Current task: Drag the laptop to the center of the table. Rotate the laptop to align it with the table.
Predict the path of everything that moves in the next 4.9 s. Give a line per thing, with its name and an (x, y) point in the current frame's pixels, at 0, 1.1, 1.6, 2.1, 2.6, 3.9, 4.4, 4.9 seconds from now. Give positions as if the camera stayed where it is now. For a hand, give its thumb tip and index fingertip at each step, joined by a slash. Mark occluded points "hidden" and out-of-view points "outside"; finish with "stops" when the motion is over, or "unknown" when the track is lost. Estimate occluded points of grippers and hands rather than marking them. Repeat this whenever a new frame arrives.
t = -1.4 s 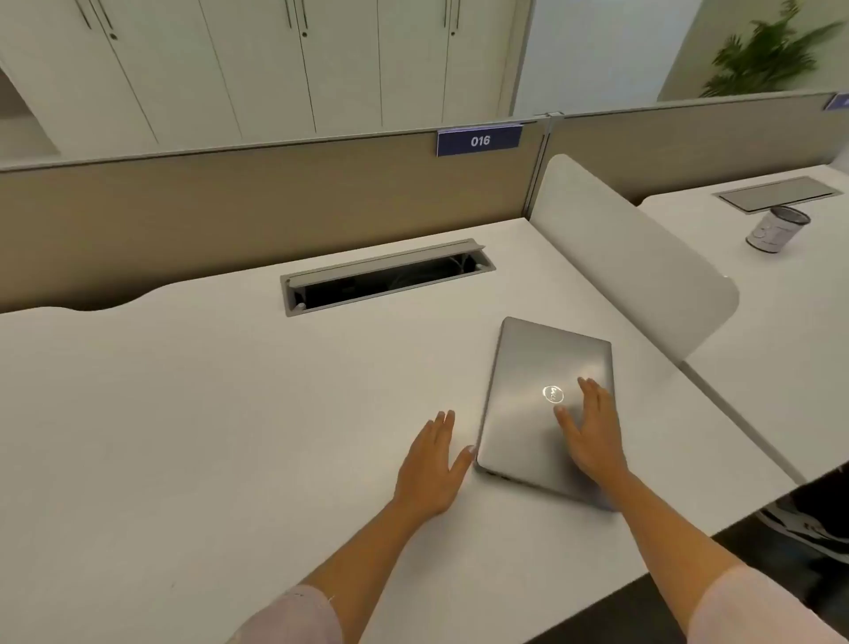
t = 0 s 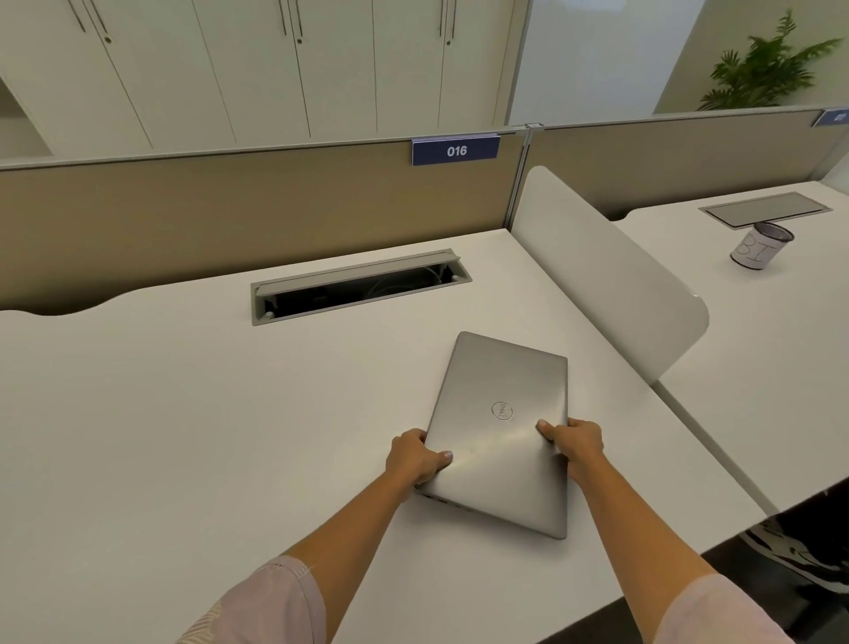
silver Dell laptop: (500, 425) (310, 446) (298, 449) (300, 448) (298, 446) (268, 442) stops
left hand: (451, 454)/(429, 441) (239, 489)/(236, 471) (229, 487)/(227, 461) (252, 469)/(232, 445) (354, 531)/(271, 467) (231, 554)/(231, 446) (207, 536)/(203, 461) (212, 533)/(211, 480)
right hand: (537, 425)/(554, 428) (349, 441)/(373, 442) (339, 449)/(363, 453) (376, 408)/(389, 393) (358, 397)/(385, 361) (331, 427)/(385, 403) (331, 445)/(383, 424) (312, 485)/(316, 427)

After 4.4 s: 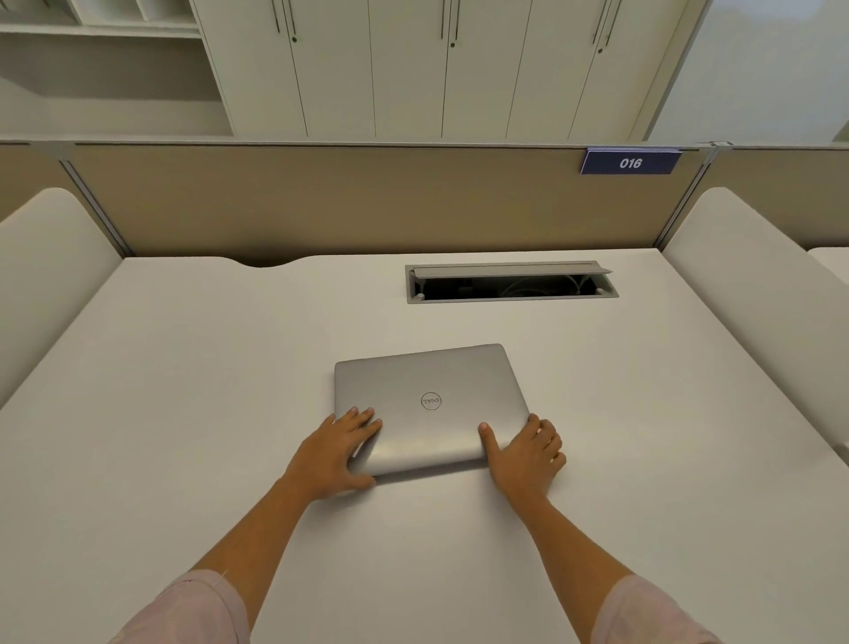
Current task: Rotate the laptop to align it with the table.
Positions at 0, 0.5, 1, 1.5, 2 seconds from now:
left hand: (377, 477)/(377, 412) (381, 476)/(381, 430) (370, 451)/(379, 410) stops
right hand: (484, 427)/(531, 419) (468, 458)/(473, 407) (462, 451)/(473, 406) stops

